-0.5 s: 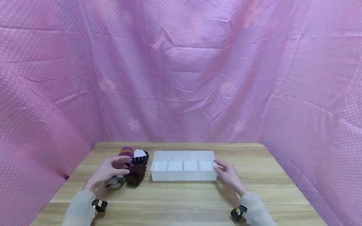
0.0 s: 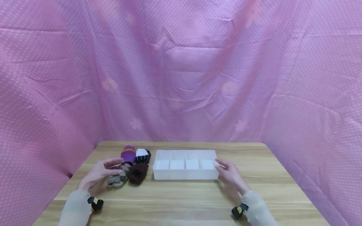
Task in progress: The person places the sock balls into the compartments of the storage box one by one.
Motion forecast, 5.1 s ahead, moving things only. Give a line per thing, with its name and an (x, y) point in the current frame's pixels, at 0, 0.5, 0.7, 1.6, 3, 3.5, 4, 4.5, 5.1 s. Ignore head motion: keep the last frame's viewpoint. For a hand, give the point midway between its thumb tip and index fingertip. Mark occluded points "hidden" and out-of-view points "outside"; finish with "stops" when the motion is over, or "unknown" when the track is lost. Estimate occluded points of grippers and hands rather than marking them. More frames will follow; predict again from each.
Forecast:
gray argyle sock ball: (119, 176) (119, 176) (119, 176) (119, 175) (136, 157) (150, 156) (159, 157) (161, 158) (162, 158)
left hand: (120, 166) (122, 169) (123, 170) (122, 168) (137, 150) (150, 150) (159, 150) (163, 152) (163, 153)

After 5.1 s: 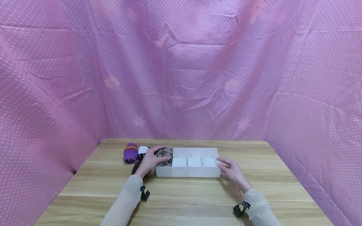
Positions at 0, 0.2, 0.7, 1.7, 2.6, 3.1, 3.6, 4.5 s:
dark brown sock ball: (137, 168) (137, 168) (137, 168) (137, 168) (142, 175) (140, 178) (142, 170) (161, 158)
left hand: (165, 152) (166, 153) (165, 155) (149, 162) (142, 170) (141, 171) (143, 164) (161, 152)

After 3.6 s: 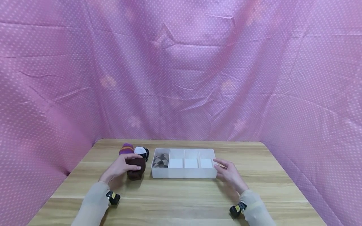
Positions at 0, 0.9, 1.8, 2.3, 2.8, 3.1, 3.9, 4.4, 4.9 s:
dark brown sock ball: (136, 168) (155, 156) (174, 155) (177, 158) (177, 159) (177, 160) stops
left hand: (139, 163) (157, 151) (176, 150) (178, 153) (178, 155) (178, 155) (178, 156) (175, 151) (159, 150)

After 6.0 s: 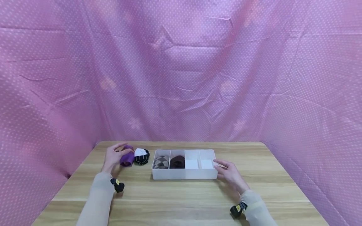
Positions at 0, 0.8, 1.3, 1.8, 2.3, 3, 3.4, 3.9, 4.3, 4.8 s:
purple sock ball with orange stripe: (127, 156) (127, 157) (127, 155) (126, 147) (133, 148) (140, 149) (148, 149) (158, 146) (167, 146) (177, 147)
left hand: (127, 146) (129, 150) (129, 150) (126, 142) (133, 141) (139, 141) (148, 141) (158, 140) (167, 139) (177, 141)

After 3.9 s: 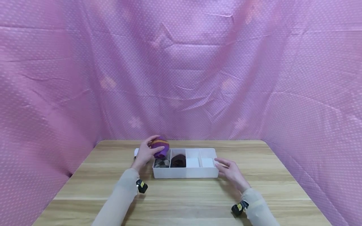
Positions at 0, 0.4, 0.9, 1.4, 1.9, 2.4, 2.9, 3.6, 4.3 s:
purple sock ball with orange stripe: (159, 148) (169, 147) (179, 148) (188, 151) (191, 153) (192, 155) (193, 157) stops
left hand: (159, 141) (168, 140) (178, 141) (188, 145) (191, 147) (193, 151) (194, 151) (192, 152) (191, 153)

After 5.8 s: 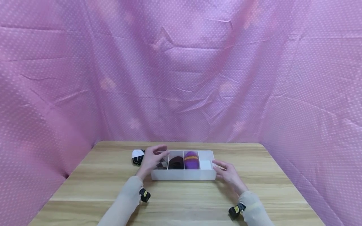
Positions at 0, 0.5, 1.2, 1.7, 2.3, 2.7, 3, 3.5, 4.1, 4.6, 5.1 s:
black and white sock ball: (139, 158) (139, 158) (139, 158) (139, 158) (140, 158) (140, 158) (139, 155) (145, 145) (155, 146) (163, 146) (173, 147)
left hand: (166, 149) (151, 148) (139, 148) (139, 149) (141, 155) (141, 156) (141, 152) (146, 142) (155, 143) (163, 143) (174, 143)

